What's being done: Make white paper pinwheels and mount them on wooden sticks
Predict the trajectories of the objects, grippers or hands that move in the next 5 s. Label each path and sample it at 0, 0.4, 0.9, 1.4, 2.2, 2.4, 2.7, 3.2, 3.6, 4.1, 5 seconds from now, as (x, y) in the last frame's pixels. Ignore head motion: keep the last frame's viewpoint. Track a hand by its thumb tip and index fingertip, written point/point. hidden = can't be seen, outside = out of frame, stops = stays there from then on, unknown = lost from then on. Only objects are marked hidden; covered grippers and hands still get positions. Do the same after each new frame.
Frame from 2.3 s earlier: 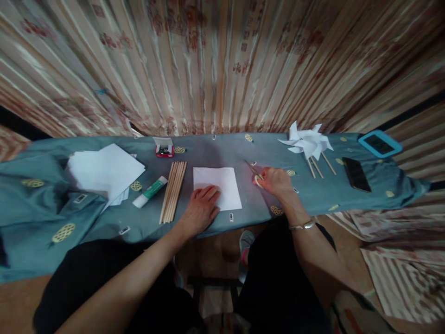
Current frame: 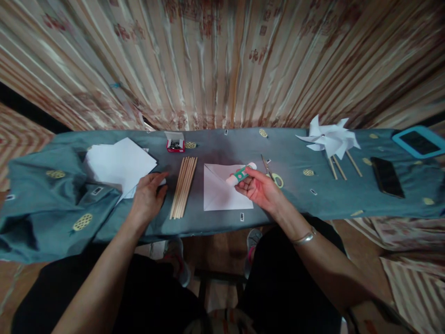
green and white glue stick: (241, 174) (250, 169) (241, 174) (239, 176) (235, 176) (234, 177) (233, 177) (232, 179) (232, 181) (235, 181) (238, 178)
left hand: (166, 186)/(170, 175) (184, 188)/(190, 176) (234, 211)/(235, 193) stops
right hand: (244, 169)/(241, 173) (248, 165)/(248, 166) (234, 178)/(237, 173) (233, 180)/(236, 175) (229, 180)/(232, 175) (228, 181)/(231, 176) (227, 181)/(229, 177) (227, 184)/(229, 179) (228, 185)/(229, 181) (231, 187)/(232, 182) (233, 184)/(235, 179)

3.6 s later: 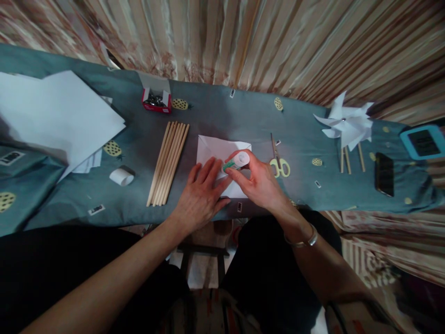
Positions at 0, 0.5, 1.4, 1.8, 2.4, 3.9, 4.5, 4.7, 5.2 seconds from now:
green and white glue stick: (234, 163) (238, 164) (241, 161) (239, 159) (253, 148) (214, 175) (212, 181) (208, 185) (132, 163)
white glue stick cap: (122, 175) (122, 175) (122, 175) (122, 175) hidden (179, 181) (185, 188) (180, 195) (107, 177)
right hand: (227, 169)/(229, 162) (231, 171)/(233, 165) (235, 168)/(236, 161) (234, 164)/(235, 154) (253, 147)/(253, 143) (215, 180)/(216, 169) (211, 187)/(210, 176) (206, 193)/(205, 179) (257, 165)/(251, 159)

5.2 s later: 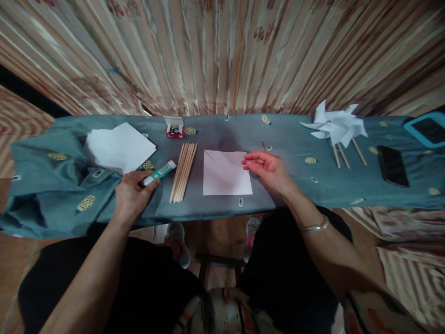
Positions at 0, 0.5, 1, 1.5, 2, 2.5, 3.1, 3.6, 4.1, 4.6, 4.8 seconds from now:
left hand: (157, 177)/(154, 171) (230, 199)/(232, 187) (227, 195)/(227, 196) (224, 199)/(225, 199) (225, 199)/(230, 192) (224, 195)/(230, 191) (225, 194)/(231, 192) (225, 195)/(231, 191) (227, 196)/(231, 192) (225, 196)/(229, 192) (221, 194)/(226, 190)
right hand: (245, 164)/(243, 161) (250, 180)/(243, 177) (256, 187)/(242, 181) (237, 190)/(235, 189) (229, 183)/(228, 184) (230, 183)/(230, 184) (231, 183)/(230, 186) (231, 185)/(223, 181) (230, 186)/(222, 182) (243, 163)/(239, 152) (244, 164)/(241, 158)

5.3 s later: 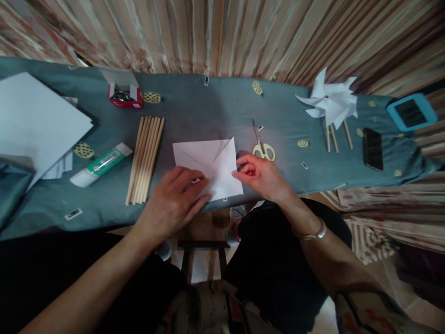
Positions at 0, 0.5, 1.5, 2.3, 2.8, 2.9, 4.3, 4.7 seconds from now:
left hand: (205, 193)/(207, 184) (207, 199)/(210, 199) (211, 204)/(218, 195) stops
right hand: (234, 174)/(234, 167) (241, 171)/(231, 170) (215, 176)/(213, 179) (213, 175)/(212, 174) (213, 176)/(212, 174) (213, 176)/(212, 174) (216, 184)/(204, 173) (229, 150)/(220, 134)

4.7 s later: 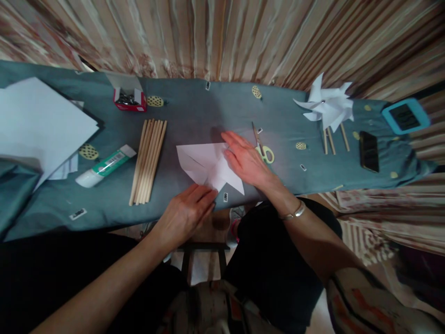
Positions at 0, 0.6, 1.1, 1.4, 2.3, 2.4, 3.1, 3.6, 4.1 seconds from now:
white paper square with diagonal cuts: (211, 168) (212, 167) (211, 175) (210, 174) (208, 172) (209, 173) (207, 177) stops
left hand: (213, 203)/(218, 195) (188, 182)/(198, 173) (215, 207)/(216, 200) (210, 202)/(212, 202) unknown
right hand: (229, 151)/(220, 136) (236, 159)/(232, 152) (235, 179)/(234, 170) (241, 174)/(238, 174) (240, 187)/(230, 181) (238, 191)/(231, 186) (218, 188)/(217, 189) (213, 184)/(213, 186) (213, 183)/(212, 186)

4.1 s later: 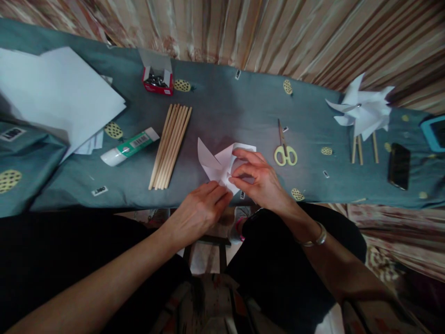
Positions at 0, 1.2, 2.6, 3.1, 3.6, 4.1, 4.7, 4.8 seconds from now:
white paper square with diagonal cuts: (225, 172) (225, 172) (226, 170) (230, 170) (230, 163) (231, 168) (232, 165) (234, 167)
left hand: (227, 204)/(231, 198) (227, 202)/(231, 197) (228, 202)/(231, 197) (229, 200)/(230, 197) (217, 190)/(224, 185) (205, 167)/(223, 155) (225, 195)/(235, 188) (232, 206)/(238, 202)
right hand: (232, 177)/(231, 180) (232, 176)/(230, 179) (234, 191)/(224, 176) (255, 161)/(245, 142) (253, 153)/(245, 148) (255, 182)/(250, 168) (257, 176)/(256, 162) (255, 178)/(254, 165)

